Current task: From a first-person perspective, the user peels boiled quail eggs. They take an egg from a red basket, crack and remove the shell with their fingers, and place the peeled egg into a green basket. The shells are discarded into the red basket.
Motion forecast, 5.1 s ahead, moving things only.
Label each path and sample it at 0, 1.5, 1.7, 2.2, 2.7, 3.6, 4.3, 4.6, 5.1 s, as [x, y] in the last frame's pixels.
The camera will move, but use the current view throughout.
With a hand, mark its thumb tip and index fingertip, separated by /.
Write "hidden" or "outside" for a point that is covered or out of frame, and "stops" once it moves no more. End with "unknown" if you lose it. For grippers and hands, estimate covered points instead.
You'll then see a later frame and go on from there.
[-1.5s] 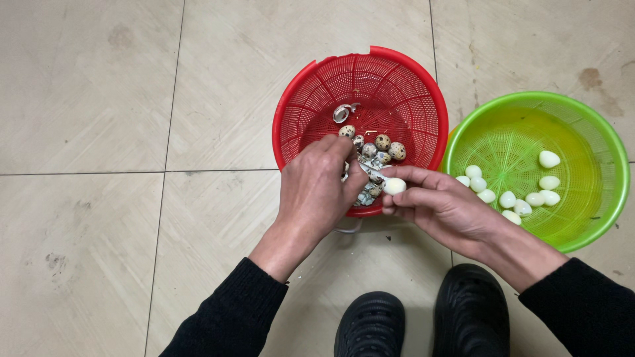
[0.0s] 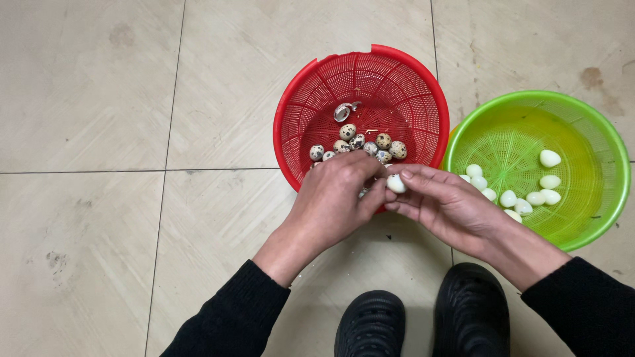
left hand: [381, 186]/[381, 184] [387, 181]/[382, 180] [389, 184]/[387, 183] [385, 183]/[377, 187] [381, 179]/[371, 186] [363, 160]/[361, 164] [385, 187]/[381, 185] [385, 188]/[380, 188] [372, 174]/[363, 182]
right hand: [403, 175]/[385, 171] [404, 171]/[384, 172] [403, 171]/[384, 171] [397, 178]/[384, 176] [399, 182]/[384, 168] [409, 177]/[388, 166] [399, 185]/[392, 167] [397, 188]/[393, 167] [405, 175]/[387, 168]

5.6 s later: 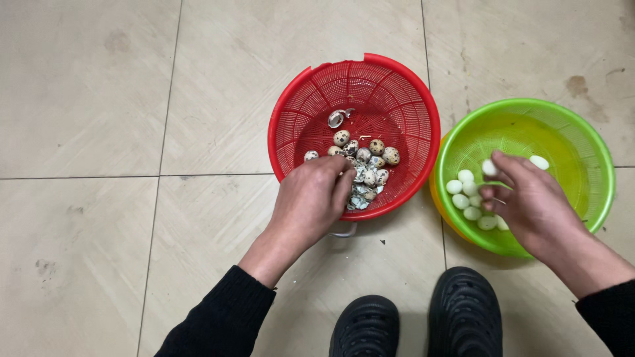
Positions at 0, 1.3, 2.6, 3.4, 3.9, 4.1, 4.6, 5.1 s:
peeled white quail egg: [490, 168] [503, 218] [422, 184] [439, 175] [478, 211] stops
speckled quail egg: [341, 138] [341, 138] [341, 138] [341, 138] [341, 138] [341, 138] [317, 168] [290, 200]
left hand: [352, 174]/[345, 184] [351, 176]/[353, 167] [407, 190]/[404, 188] [372, 168]/[354, 186] [315, 152]/[313, 174] [308, 163]/[314, 144] [349, 144]/[339, 136] [300, 193]/[301, 181]
right hand: [493, 152]/[494, 161] [495, 231]/[489, 215] [415, 202]/[428, 180] [439, 189]/[441, 168] [473, 215]/[482, 209] [476, 199]/[480, 192] [414, 179]/[416, 208] [382, 214]/[376, 221]

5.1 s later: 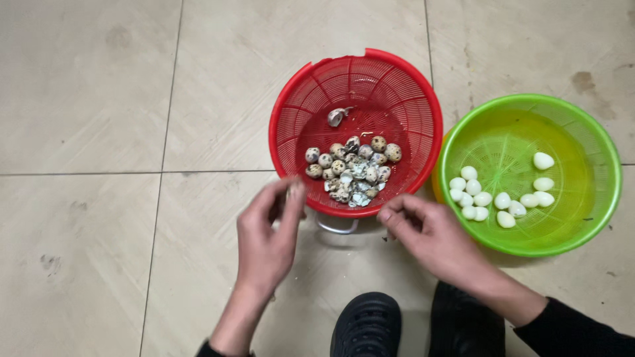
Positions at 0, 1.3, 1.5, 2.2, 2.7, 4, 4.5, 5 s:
speckled quail egg: [291, 196] [303, 252] [307, 244] hidden hidden [305, 248] stops
left hand: [301, 190]/[302, 178] [304, 261]/[299, 236] [301, 262]/[305, 245] [299, 258]/[303, 238] [301, 258]/[306, 238] [305, 256]/[302, 236] [307, 256]/[301, 236] [300, 261]/[306, 241]
right hand: [383, 211]/[377, 218] [361, 256]/[363, 264] [362, 257]/[363, 265] [369, 254]/[366, 262] [367, 255]/[364, 261] [371, 245]/[368, 254] [373, 251]/[371, 259] [373, 253]/[370, 259]

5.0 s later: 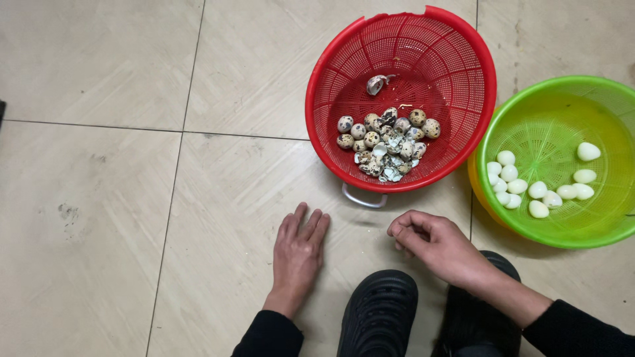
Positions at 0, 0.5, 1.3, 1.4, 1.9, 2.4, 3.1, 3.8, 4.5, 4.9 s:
speckled quail egg: [322, 225] [321, 228] [327, 226] [328, 226] [345, 207] [367, 183] [420, 148] [427, 148] [422, 156] [422, 161]
left hand: [317, 234]/[325, 214] [322, 233]/[320, 220] [331, 228]/[328, 212] [327, 228]/[327, 216] [325, 228]/[323, 213] [376, 197]/[367, 168] [373, 129]/[397, 98] [419, 150]/[415, 148] [411, 159]/[405, 156] [405, 152]/[396, 151]
right hand: [395, 231]/[391, 238] [395, 232]/[392, 239] [396, 232]/[392, 239] [396, 232]/[392, 240] [400, 227]/[396, 234] [413, 181]/[394, 172] [432, 151]/[411, 133] [436, 149]/[418, 136] [430, 155]/[414, 146] [433, 158]/[408, 149]

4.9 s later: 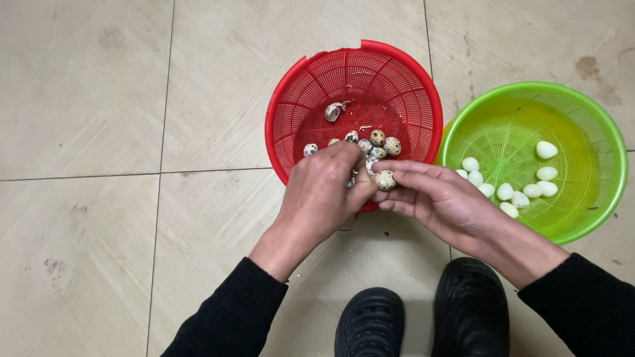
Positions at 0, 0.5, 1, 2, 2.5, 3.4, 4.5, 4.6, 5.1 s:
left hand: [365, 175]/[357, 174] [375, 173]/[377, 166] [384, 181]/[375, 182] [371, 174]/[364, 175] [379, 180]/[378, 172] [374, 180]/[367, 183] [379, 180]/[375, 180] [378, 179]/[375, 180] [370, 177]/[361, 181]

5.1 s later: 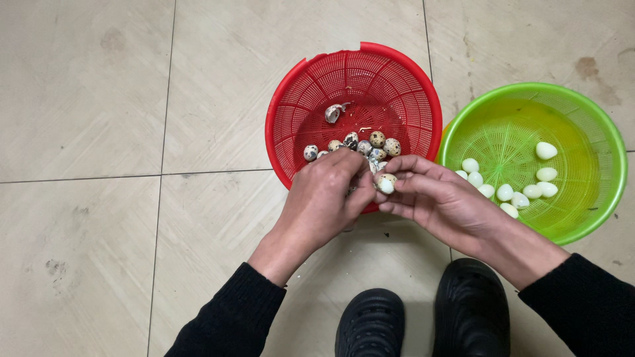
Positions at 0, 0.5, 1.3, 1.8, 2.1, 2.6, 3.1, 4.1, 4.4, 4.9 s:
left hand: [370, 179]/[361, 183] [376, 176]/[378, 173] [375, 181]/[367, 185] [374, 181]/[366, 186] [374, 181]/[367, 186] [368, 177]/[364, 182] [375, 181]/[371, 182] [369, 181]/[363, 185] [366, 180]/[361, 182] [362, 179]/[356, 181]

